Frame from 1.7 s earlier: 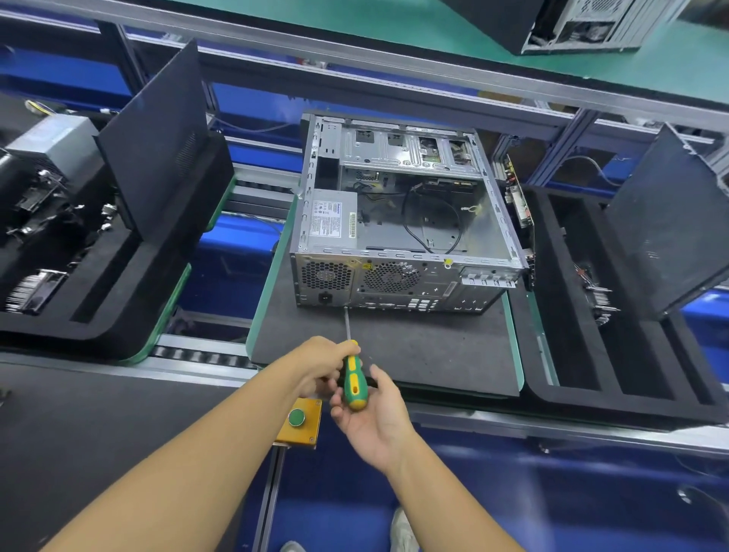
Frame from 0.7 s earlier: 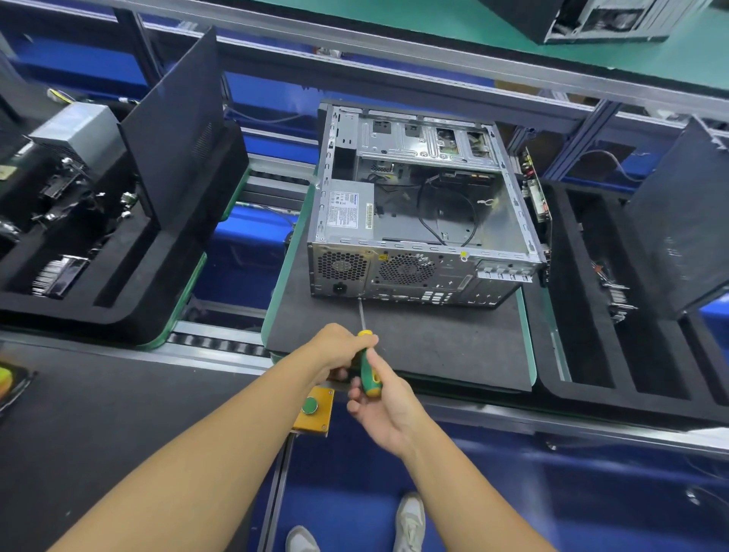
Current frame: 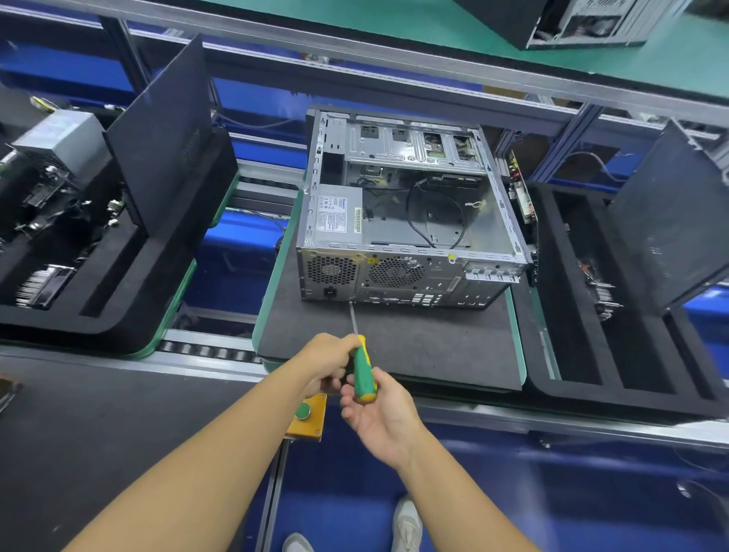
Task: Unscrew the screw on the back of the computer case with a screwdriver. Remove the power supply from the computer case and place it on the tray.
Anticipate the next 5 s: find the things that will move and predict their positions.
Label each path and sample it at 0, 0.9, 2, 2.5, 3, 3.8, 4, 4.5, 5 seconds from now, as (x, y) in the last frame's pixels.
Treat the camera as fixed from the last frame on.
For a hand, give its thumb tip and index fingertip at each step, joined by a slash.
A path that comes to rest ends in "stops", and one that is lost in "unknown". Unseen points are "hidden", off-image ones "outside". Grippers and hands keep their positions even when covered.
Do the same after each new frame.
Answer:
green and yellow screwdriver: (362, 366) (360, 360) (373, 362) (460, 343) (665, 345) (670, 298) (612, 274) (423, 201) (370, 196)
left hand: (360, 340)/(352, 358) (366, 338)/(357, 363) (343, 299)/(344, 310) (376, 335)/(377, 327) (579, 355)/(586, 350) (586, 310)/(604, 306) (554, 292)/(582, 287) (334, 286)/(358, 210) (321, 282)/(336, 220)
right hand: (367, 367)/(346, 380) (361, 351)/(351, 368) (361, 384)/(376, 372) (461, 361)/(448, 343) (667, 335)/(643, 336) (666, 288)/(655, 285) (611, 263)/(597, 268) (403, 198)/(409, 189) (337, 201)/(349, 200)

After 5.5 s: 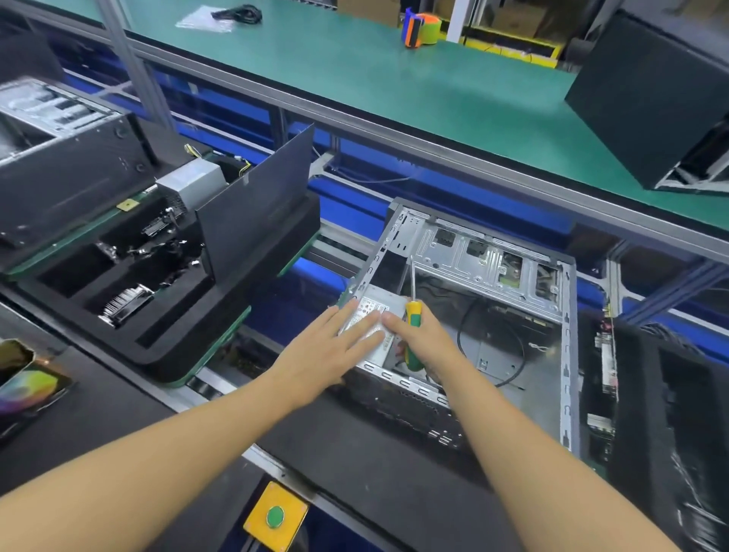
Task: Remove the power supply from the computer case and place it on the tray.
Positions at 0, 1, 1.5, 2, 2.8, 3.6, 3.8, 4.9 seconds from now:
green and yellow screwdriver: (413, 322) (397, 316) (393, 315) (394, 309) (402, 310) (417, 300) (451, 315) (430, 309)
gray power supply with cables: (376, 324) (376, 324) (371, 323) (370, 324) (380, 327) (383, 312) (386, 310) (405, 306)
left hand: (322, 390)/(366, 331) (348, 373)/(369, 299) (355, 342)/(377, 305) (355, 344)/(381, 301) (356, 353)/(412, 286) (365, 337)/(409, 291) (363, 339)/(414, 297) (398, 343)/(423, 284)
right hand: (380, 313)/(392, 313) (368, 366)/(378, 291) (370, 358)/(380, 287) (374, 360)/(377, 289) (369, 364)/(392, 273) (377, 340)/(409, 268) (424, 314)/(438, 297) (382, 326)/(421, 286)

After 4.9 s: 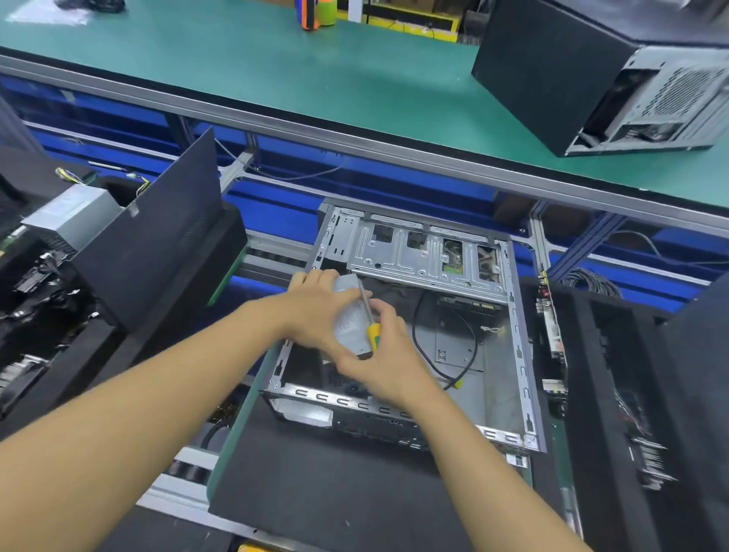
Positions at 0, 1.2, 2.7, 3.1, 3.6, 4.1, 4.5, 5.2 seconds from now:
green and yellow screwdriver: (375, 335) hidden (450, 394) stops
gray power supply with cables: (351, 322) (342, 318) (366, 353) (350, 328) (352, 332) (375, 356) (396, 333) (638, 358)
open metal computer case: (407, 324) (413, 329) (423, 336) (425, 338) (428, 342) (431, 337) (427, 343) (427, 343)
left hand: (351, 364)/(366, 292) (313, 313)/(327, 283) (327, 330)/(332, 301) (321, 339)/(330, 287) (319, 340)/(332, 280) (327, 334)/(330, 281) (327, 330)/(330, 286) (442, 324)/(453, 310)
right hand: (328, 355)/(364, 298) (318, 345)/(375, 319) (356, 312)/(377, 294) (327, 347)/(349, 289) (330, 343)/(365, 292) (368, 326)/(423, 323) (383, 312)/(443, 290) (685, 329)/(659, 238)

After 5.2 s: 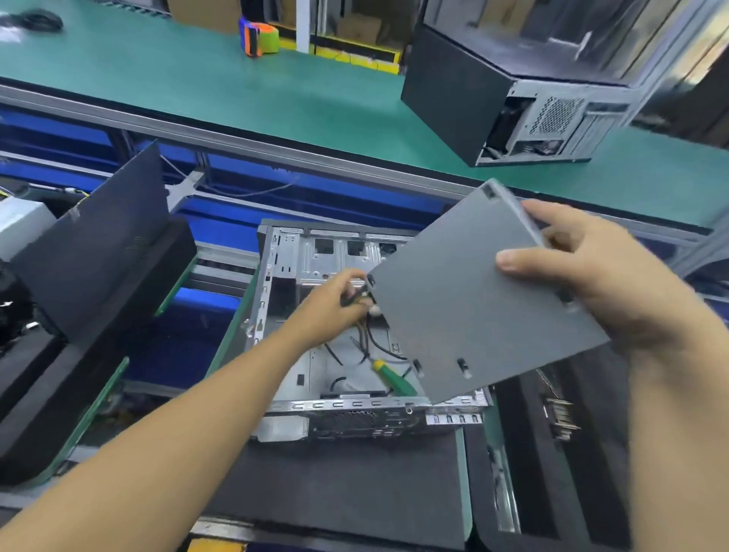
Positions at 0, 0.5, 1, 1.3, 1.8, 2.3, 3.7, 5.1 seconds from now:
gray power supply with cables: (484, 294) (582, 234) outside outside (714, 287) outside outside (672, 388)
green motherboard: (477, 307) (477, 307) (477, 307) (477, 307) (483, 320) (483, 320) (484, 321) (521, 311)
left hand: (370, 303)/(377, 290) (437, 183)/(449, 171) (605, 187)/(635, 169) (504, 248)/(506, 254) (511, 324)/(481, 314) (484, 315)/(488, 323) (509, 320)/(503, 326) (537, 321)/(535, 330)
right hand: (498, 263)/(495, 210) (609, 219)/(647, 132) outside outside (727, 271)/outside outside outside (669, 374)/(704, 317)

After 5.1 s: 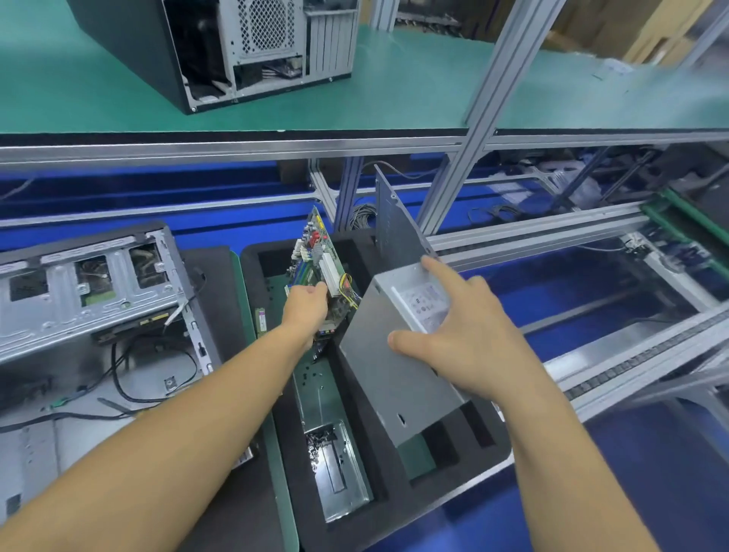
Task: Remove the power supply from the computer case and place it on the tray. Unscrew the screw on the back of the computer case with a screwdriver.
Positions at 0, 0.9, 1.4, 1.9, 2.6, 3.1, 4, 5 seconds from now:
green and yellow screwdriver: (160, 426) (160, 426) (160, 426) (160, 426) (160, 426) (160, 426) (160, 426) (135, 419)
gray power supply with cables: (404, 347) (430, 408) (417, 415) (414, 419) (413, 423) (419, 416) (426, 409) (426, 409)
left hand: (320, 286)/(314, 300) (409, 334)/(415, 310) (378, 341)/(387, 347) (362, 359)/(361, 372) (386, 386)/(368, 355) (378, 377)/(381, 343) (351, 339)/(358, 341) outside/(22, 516)
right hand: (394, 337)/(424, 251) (426, 408)/(448, 338) (402, 417)/(432, 359) (398, 429)/(423, 369) (397, 438)/(428, 374) (400, 431)/(434, 372) (362, 367)/(357, 360) (162, 426)/(161, 413)

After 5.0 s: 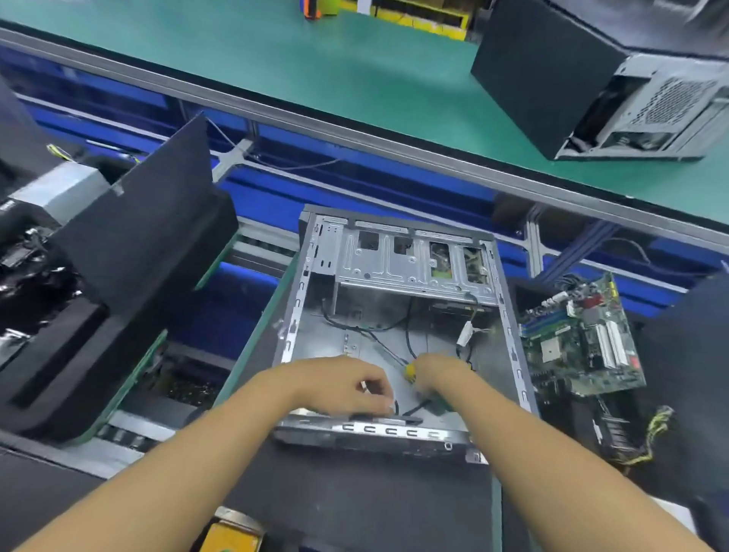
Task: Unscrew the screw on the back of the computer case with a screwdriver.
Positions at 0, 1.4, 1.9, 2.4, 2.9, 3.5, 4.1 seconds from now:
green and yellow screwdriver: (412, 372) (419, 543) outside outside (428, 526) outside outside
left hand: (392, 407)/(390, 402) (419, 434)/(429, 407) (420, 436)/(429, 407) (418, 442)/(420, 404) (405, 451)/(420, 414) (430, 531)/(433, 538) outside/(437, 547)
right hand: (432, 391)/(427, 379) (417, 532)/(410, 540) (417, 530)/(410, 542) (426, 522)/(392, 536) (416, 521)/(426, 527) outside outside

